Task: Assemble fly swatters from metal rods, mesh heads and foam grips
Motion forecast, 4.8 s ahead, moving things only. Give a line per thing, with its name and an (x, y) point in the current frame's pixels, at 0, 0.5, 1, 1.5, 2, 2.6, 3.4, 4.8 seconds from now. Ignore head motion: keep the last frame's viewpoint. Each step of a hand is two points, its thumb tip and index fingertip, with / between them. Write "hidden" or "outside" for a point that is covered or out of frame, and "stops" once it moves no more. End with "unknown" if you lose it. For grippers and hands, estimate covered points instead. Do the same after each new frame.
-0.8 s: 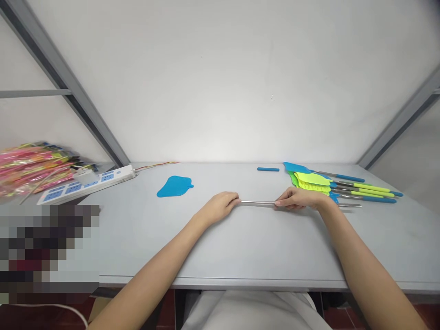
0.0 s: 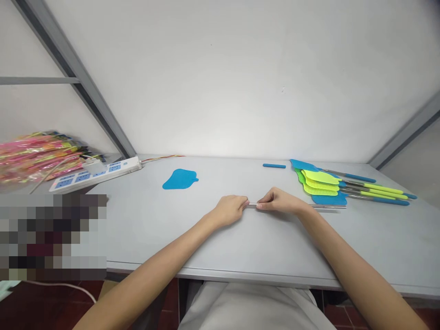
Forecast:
telescopic metal rod: (254, 204) (264, 199) (265, 197) (262, 197) (256, 201) (254, 202) (258, 192) (259, 197)
blue mesh swatter head: (180, 179) (180, 179) (180, 179) (180, 179) (180, 179) (180, 179) (188, 177) (222, 180)
left hand: (246, 202)/(242, 211) (244, 193)/(238, 203) (234, 191)/(227, 202) (235, 193)/(228, 204) (240, 197)/(233, 208) (247, 196)/(242, 208) (201, 181)/(183, 172) (222, 182)/(224, 180)
right hand: (261, 207)/(272, 214) (275, 202)/(279, 209) (293, 198)/(292, 207) (292, 202)/(307, 208) (275, 204)/(287, 210) (263, 204)/(267, 213) (266, 195)/(262, 204) (270, 200)/(268, 208)

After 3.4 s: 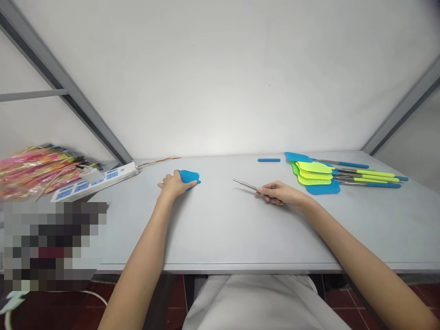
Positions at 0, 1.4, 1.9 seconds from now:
blue mesh swatter head: (184, 178) (214, 178) (215, 176)
left hand: (198, 181)/(180, 173) (216, 180)/(218, 178) (218, 179)/(220, 178)

